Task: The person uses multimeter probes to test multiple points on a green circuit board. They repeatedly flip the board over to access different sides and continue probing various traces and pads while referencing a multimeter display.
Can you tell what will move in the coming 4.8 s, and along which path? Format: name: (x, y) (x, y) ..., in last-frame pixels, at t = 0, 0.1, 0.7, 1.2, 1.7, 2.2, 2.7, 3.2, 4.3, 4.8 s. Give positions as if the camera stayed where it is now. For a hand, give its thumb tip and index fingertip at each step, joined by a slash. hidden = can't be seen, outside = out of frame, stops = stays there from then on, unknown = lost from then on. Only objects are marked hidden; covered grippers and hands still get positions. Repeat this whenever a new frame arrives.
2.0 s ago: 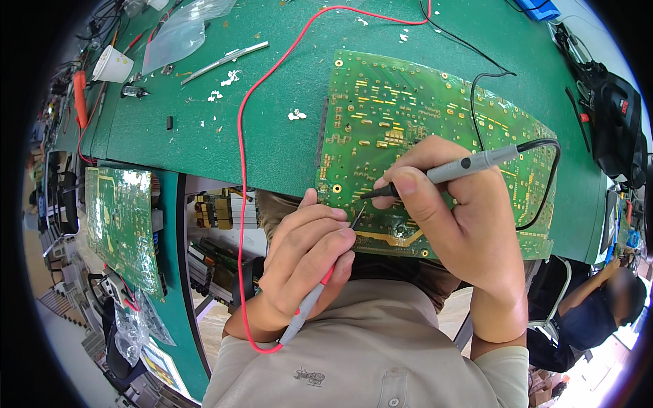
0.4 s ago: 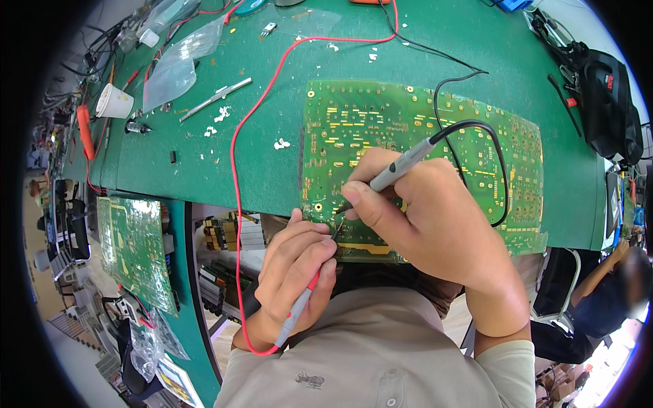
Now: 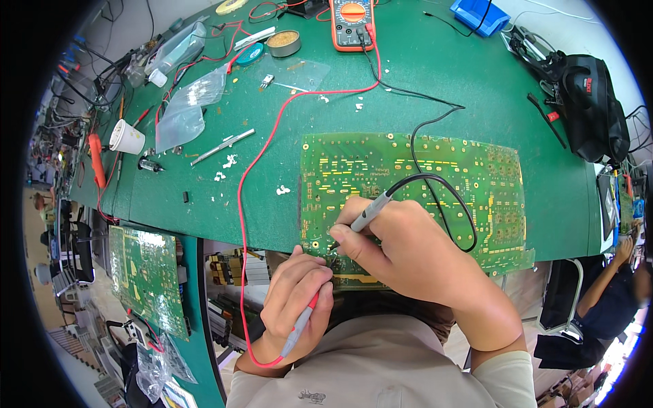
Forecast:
large green circuit board: (416, 209) (416, 209) (416, 209) (416, 209) (416, 209) (416, 209) (408, 209) (411, 206) (423, 86) (424, 90)
red and grey multimeter probe: (305, 315) (305, 316) (305, 320) (294, 314) (276, 280) (268, 270) (309, 302) (310, 288) hidden (240, 88)
black and grey multimeter probe: (360, 221) (360, 221) (379, 233) (431, 219) (445, 226) (432, 239) (440, 271) (448, 259) (523, 68) (521, 63)
right hand: (338, 235)/(351, 236) (338, 236)/(351, 237) (354, 244)/(354, 241) (426, 209)/(414, 205) (454, 230)/(435, 221) (441, 244)/(423, 228) (413, 295)/(417, 273) (429, 282)/(433, 256) (484, 58)/(484, 55) (485, 54)/(483, 52)

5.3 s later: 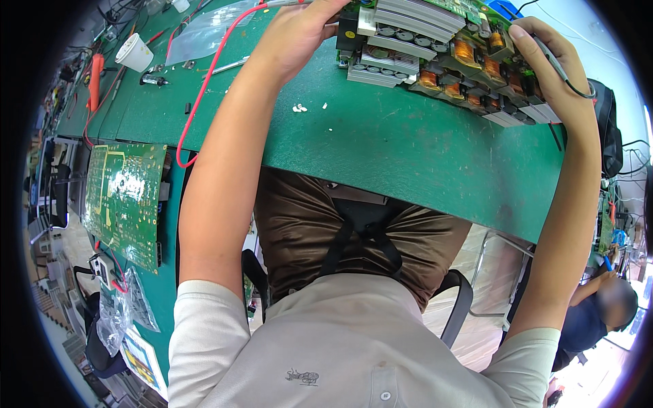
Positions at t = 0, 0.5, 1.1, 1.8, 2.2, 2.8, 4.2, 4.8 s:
large green circuit board: (449, 56) (450, 58) (446, 55) (437, 128) (431, 155) (428, 158) (417, 167) (413, 168)
red and grey multimeter probe: (291, 2) (294, 9) (295, 35) (300, 83) (306, 150) (309, 167) (299, 184) (299, 187)
black and grey multimeter probe: (543, 51) (549, 59) (540, 34) (529, 166) (477, 214) (465, 227) (467, 208) (434, 222)
left hand: outside outside (383, 39)/outside (289, 76)/(353, 82) (305, 161)/(345, 132) (336, 156)/(342, 135) (331, 184)/(331, 163) (338, 191)/(329, 180)
right hand: (515, 34)/(513, 35) (518, 40)/(516, 41) (511, 21)/(508, 22) (489, 185)/(502, 161) (448, 226)/(461, 206) (449, 227)/(452, 218) (452, 225)/(465, 194) (415, 231)/(426, 210)

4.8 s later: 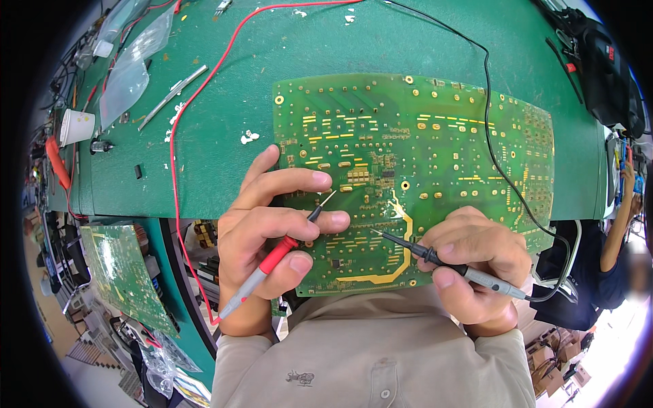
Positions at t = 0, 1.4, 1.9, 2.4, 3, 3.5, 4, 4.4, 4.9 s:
red and grey multimeter probe: (271, 261) (259, 251) (288, 262) (281, 258) (263, 246) (218, 223) (235, 229) (249, 235) (254, 253)
black and grey multimeter probe: (449, 265) (430, 264) (431, 262) (432, 264) (465, 243) (455, 237) stops
left hand: (319, 258)/(308, 232) (304, 247)/(297, 211) (336, 262)/(324, 231) (327, 259)/(318, 228) (309, 231)/(312, 207) (255, 234)/(280, 203) (280, 238)/(292, 213) (296, 241)/(303, 217) (310, 245)/(313, 226)
right hand: (426, 273)/(439, 257) (417, 265)/(419, 256) (416, 266)/(419, 256) (423, 266)/(428, 257) (449, 255)/(450, 219) (419, 241)/(418, 216) (418, 243)/(415, 217) (417, 246)/(415, 220) (407, 242)/(408, 226)

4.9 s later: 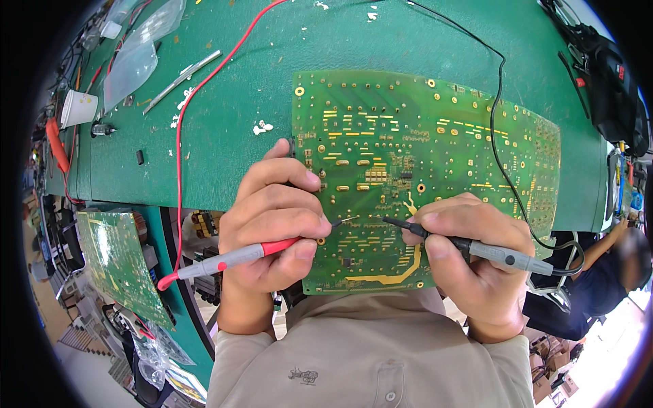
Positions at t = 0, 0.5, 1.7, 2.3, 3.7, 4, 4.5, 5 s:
red and grey multimeter probe: (263, 249) (265, 246) (253, 214) (254, 234) (261, 238) (264, 236) (242, 218) (249, 220)
black and grey multimeter probe: (461, 244) (447, 232) (454, 237) (441, 243) (441, 236) (442, 238) (454, 236) (454, 237)
left hand: (322, 243)/(326, 224) (323, 234)/(329, 225) (295, 217)/(305, 206) (305, 229)/(310, 218) (307, 232)/(315, 217) (307, 231)/(315, 216) (284, 221)/(298, 206) (290, 222)/(301, 211)
right hand: (418, 245)/(421, 229) (405, 235)/(411, 224) (422, 232)/(420, 221) (402, 238)/(410, 229) (401, 235)/(411, 224) (401, 235)/(412, 224) (411, 232)/(417, 219) (415, 233)/(418, 220)

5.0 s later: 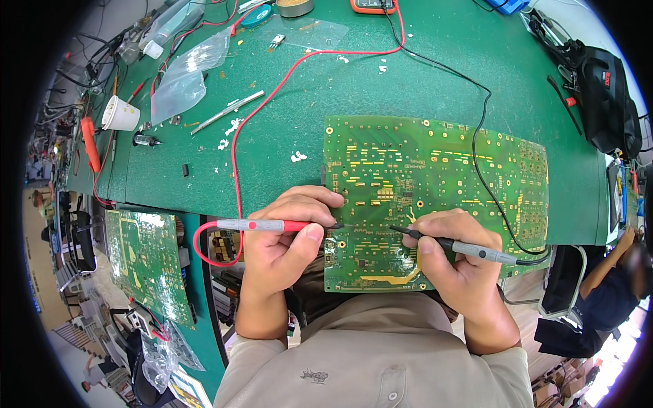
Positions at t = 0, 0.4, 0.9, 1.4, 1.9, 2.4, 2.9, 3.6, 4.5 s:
red and grey multimeter probe: (286, 225) (289, 244) (301, 268) (303, 268) (297, 258) (324, 255) (324, 256) (326, 272) (329, 259)
black and grey multimeter probe: (450, 244) (442, 246) (440, 249) (441, 255) (477, 243) (477, 244) (477, 247) (475, 259) (468, 252)
left hand: (319, 229)/(327, 222) (328, 241)/(334, 231) (336, 248)/(340, 238) (334, 244)/(338, 235) (342, 247)/(350, 236) (361, 248)/(367, 233) (363, 250)/(367, 236) (368, 259)/(376, 244) (364, 245)/(372, 233)
right hand: (418, 243)/(419, 230) (417, 241)/(415, 233) (408, 247)/(412, 235) (414, 240)/(416, 231) (447, 236)/(448, 227) (443, 239)/(448, 232) (442, 244)/(446, 235) (434, 253)/(444, 242) (434, 241)/(443, 234)

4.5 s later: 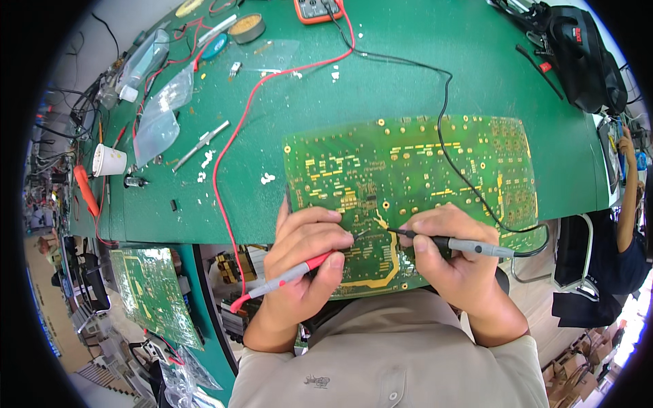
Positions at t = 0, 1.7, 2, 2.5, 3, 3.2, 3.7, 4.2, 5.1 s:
red and grey multimeter probe: (306, 267) (306, 271) (301, 268) (282, 262) (287, 263) (289, 263) (296, 271) (298, 270) (297, 264)
left hand: (339, 249)/(344, 236) (340, 252)/(344, 244) (338, 251)/(343, 243) (317, 248)/(325, 237) (324, 248)/(330, 240) (326, 249)/(332, 242) (332, 251)/(339, 243) (332, 252)/(338, 243) (331, 248)/(336, 239)

